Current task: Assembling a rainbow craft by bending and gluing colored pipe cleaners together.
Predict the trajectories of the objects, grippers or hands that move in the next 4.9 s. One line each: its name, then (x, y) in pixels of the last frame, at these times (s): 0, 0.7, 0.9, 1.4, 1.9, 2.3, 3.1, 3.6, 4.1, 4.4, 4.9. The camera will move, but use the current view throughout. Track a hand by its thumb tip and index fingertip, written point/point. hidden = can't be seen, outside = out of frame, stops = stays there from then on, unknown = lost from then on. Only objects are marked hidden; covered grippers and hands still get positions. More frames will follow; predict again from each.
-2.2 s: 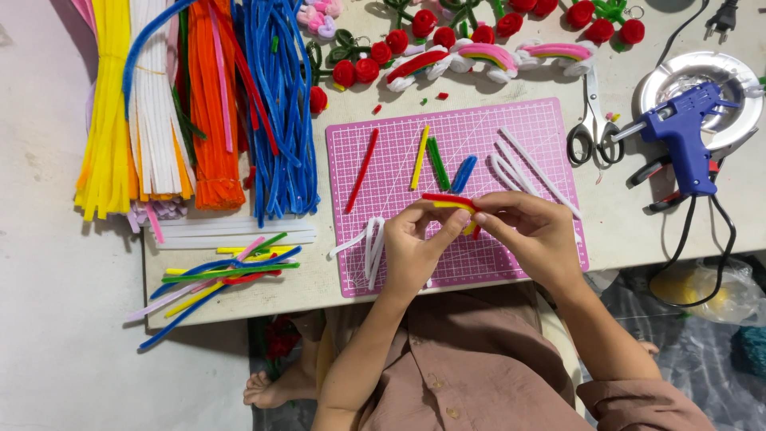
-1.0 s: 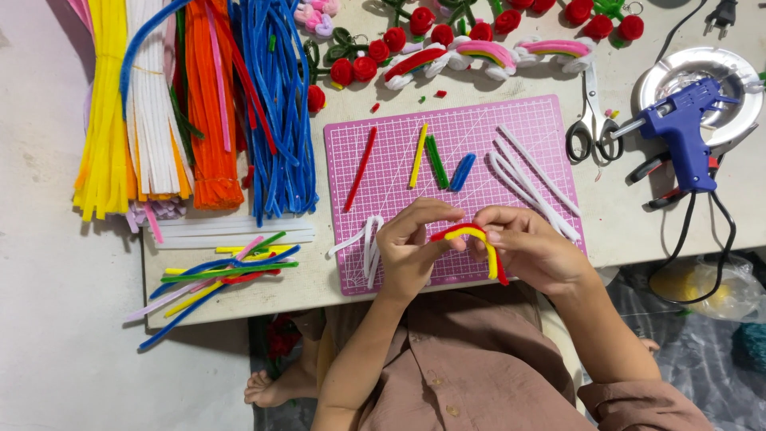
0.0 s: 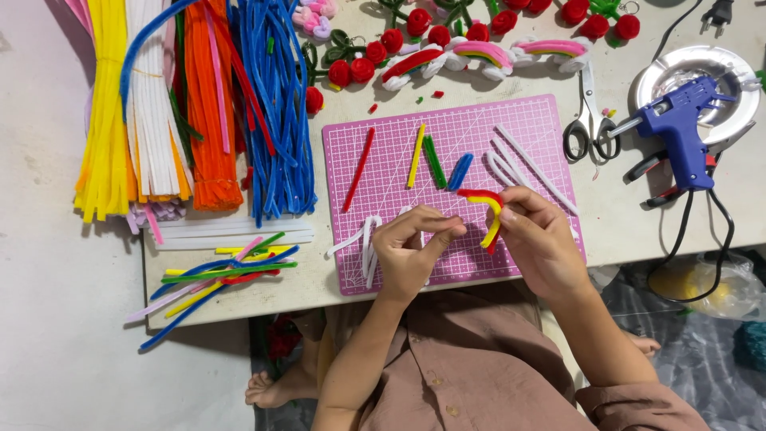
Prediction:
red and yellow pipe cleaner arc: (497, 204) (478, 217) (490, 208) (523, 186) (503, 191) (502, 199) (500, 237) (482, 206) (479, 228) stops
short yellow pipe cleaner: (415, 156) (415, 156) (415, 156) (415, 156) (415, 156) (415, 156) (415, 156) (415, 156) (412, 156) (421, 152) (395, 140)
left hand: (464, 228)/(458, 224) (456, 221)/(454, 206) (453, 215)/(450, 215) (446, 211)/(459, 210) (482, 226)/(480, 214) (474, 226)/(468, 213) (480, 243)/(440, 197) (425, 214)/(419, 214) (424, 180)/(410, 172) (410, 179)/(405, 174) (447, 179)/(427, 172)
right hand: (505, 214)/(498, 199) (488, 225)/(486, 211) (497, 218)/(496, 204) (526, 198)/(516, 181) (504, 206)/(493, 192) (496, 212)/(491, 201) (497, 238)/(502, 229) (498, 209)/(487, 195) (506, 186)/(514, 181) (510, 182)/(513, 183) (488, 188)/(484, 175)

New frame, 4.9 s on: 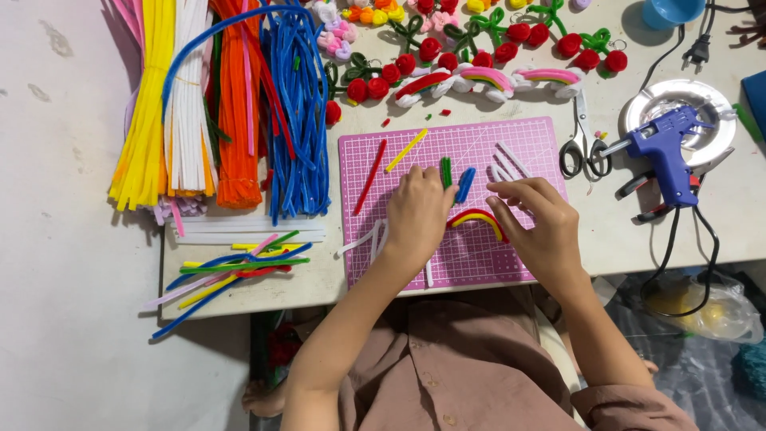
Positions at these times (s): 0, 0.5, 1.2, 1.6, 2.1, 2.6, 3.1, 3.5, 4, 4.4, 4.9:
short green pipe cleaner: (448, 174) (452, 182) (459, 194) (482, 195) (483, 191) (485, 188) (488, 200) (488, 197) (472, 221) (475, 232) (478, 232)
short green pipe cleaner: (443, 174) (433, 163) (424, 178) stops
blue hot glue gun: (663, 142) (663, 142) (663, 142) (663, 142) (663, 142) (663, 142) (663, 142) (663, 142) (696, 131) (587, 270) (541, 259)
left hand: (452, 191)/(435, 184) (428, 183)/(426, 169) (458, 199)/(456, 193) (469, 203)/(463, 205) (454, 205)/(453, 217) (476, 203)/(474, 199) (490, 206)/(488, 200) (483, 207)/(487, 194) (470, 228)/(474, 223) (487, 241)/(481, 225) (488, 248)/(482, 223)
right hand: (491, 196)/(487, 185) (491, 200)/(491, 184) (469, 199)/(466, 188) (501, 193)/(495, 189) (509, 191)/(507, 192) (506, 205)/(508, 219) (509, 218)/(513, 232) (558, 195)/(590, 167) (683, 154)/(720, 147) (575, 300)/(552, 260) (535, 286)/(521, 270)

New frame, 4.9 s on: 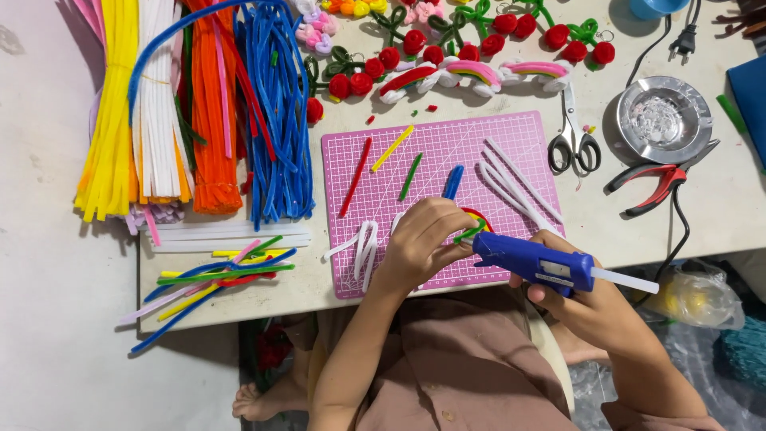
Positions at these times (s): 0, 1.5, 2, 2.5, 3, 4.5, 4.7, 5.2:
red and yellow pipe cleaner arc: (473, 213) (473, 213) (473, 213) (473, 213) (473, 213) (490, 196) (478, 218) (473, 218)
short green pipe cleaner: (469, 233) (466, 233) (464, 234) (460, 234) (440, 244) (463, 230) stops
blue hot glue gun: (535, 261) (550, 252) (552, 248) (548, 247) (648, 164) (664, 145) stops
left hand: (480, 249)/(473, 224) (478, 243)/(472, 223) (475, 245)/(469, 226) (472, 246)/(468, 228) (446, 242)/(443, 242) (462, 241)/(463, 227) stops
right hand: (529, 288)/(514, 270) (541, 275)/(530, 273) (545, 272)/(537, 275) (542, 271)/(536, 277) (630, 181)/(658, 175) (496, 210)/(498, 197) (487, 231)/(485, 219) (483, 232)/(482, 220)

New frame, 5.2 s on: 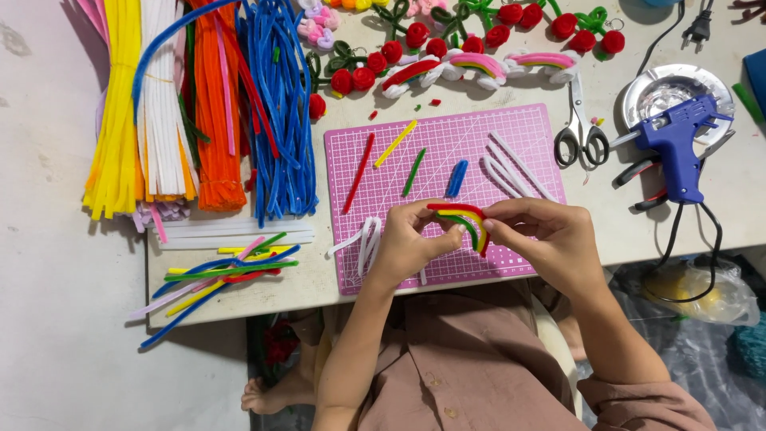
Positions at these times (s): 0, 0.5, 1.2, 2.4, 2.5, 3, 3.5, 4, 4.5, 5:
red and yellow pipe cleaner arc: (475, 212) (470, 212) (467, 212) (465, 213) (465, 213) (476, 210) (522, 229) (520, 255) (497, 226) (486, 226)
short green pipe cleaner: (467, 223) (466, 222) (463, 221) (461, 220) (461, 220) (470, 218) (512, 229) (509, 251) (488, 224) (477, 225)
left hand: (464, 233)/(464, 219) (463, 233)/(461, 218) (466, 233)/(461, 221) (467, 234)/(461, 224) (467, 234)/(461, 225) (469, 230)/(464, 223) (439, 206)/(448, 215) (467, 231)/(461, 220) (458, 216)/(453, 208) (471, 228)/(472, 222)
right hand: (486, 226)/(485, 214) (482, 227)/(483, 215) (477, 230)/(478, 216) (477, 230)/(474, 218) (477, 230)/(474, 218) (485, 222)/(482, 205) (534, 240)/(533, 238) (533, 240)/(533, 265) (498, 237)/(509, 241) (494, 233)/(499, 241)

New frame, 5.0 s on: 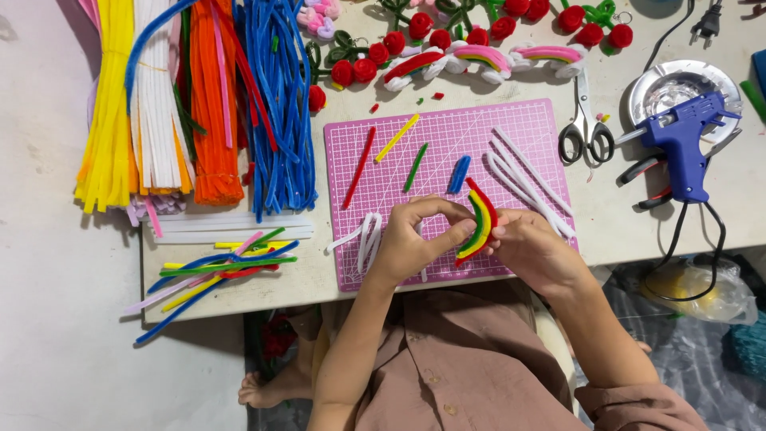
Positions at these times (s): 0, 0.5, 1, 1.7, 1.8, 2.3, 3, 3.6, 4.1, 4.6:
red and yellow pipe cleaner arc: (488, 224) (483, 223) (483, 218) (495, 207) (495, 207) (493, 205) (500, 202) (487, 203) (479, 210) (471, 206)
short green pipe cleaner: (479, 223) (474, 221) (475, 218) (486, 208) (487, 208) (485, 206) (491, 204) (479, 209) (477, 217) (469, 214)
left hand: (474, 226)/(475, 220) (476, 228)/(477, 220) (471, 221)/(474, 212) (465, 226)/(472, 220) (472, 232)/(469, 221) (482, 232)/(487, 214) (492, 256)/(492, 240) (461, 235)/(462, 231) (445, 205)/(452, 198) (457, 226)/(458, 215)
right hand: (496, 231)/(501, 238) (483, 234)/(494, 244) (485, 228)/(484, 222) (491, 215)/(490, 210) (493, 215)/(489, 215) (495, 215)/(491, 219) (499, 210)/(499, 218) (492, 203)/(487, 210) (493, 182)/(476, 179) (498, 233)/(478, 218)

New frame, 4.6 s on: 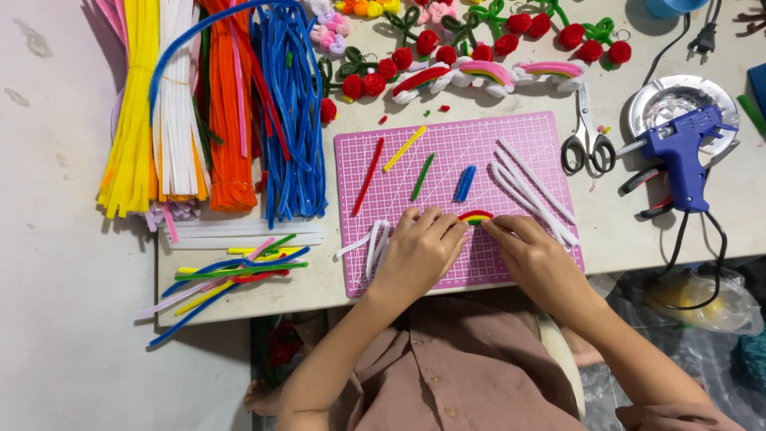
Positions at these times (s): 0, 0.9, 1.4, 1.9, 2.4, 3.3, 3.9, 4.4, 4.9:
red and yellow pipe cleaner arc: (478, 215) (479, 213) (479, 213) (478, 215) (478, 218) (499, 230) stops
short green pipe cleaner: (476, 223) (477, 221) (477, 220) (478, 222) (479, 225) (497, 238) stops
short blue pipe cleaner: (467, 184) (467, 184) (467, 184) (467, 184) (467, 184) (466, 179) (483, 185) (494, 191) (487, 194)
left hand: (464, 234)/(465, 224) (467, 236)/(468, 220) (468, 231)/(468, 220) (467, 230)/(469, 223) (465, 232)/(470, 210) (462, 187)/(461, 184) (471, 197)/(470, 211) (497, 203)/(494, 192) (496, 202)/(493, 197)
right hand: (504, 242)/(485, 227) (491, 248)/(484, 233) (492, 239)/(482, 218) (492, 222)/(493, 221) (490, 218)/(485, 205) (473, 176)/(474, 173) (504, 188)/(509, 206) (507, 203)/(513, 226) (512, 204)/(541, 191)

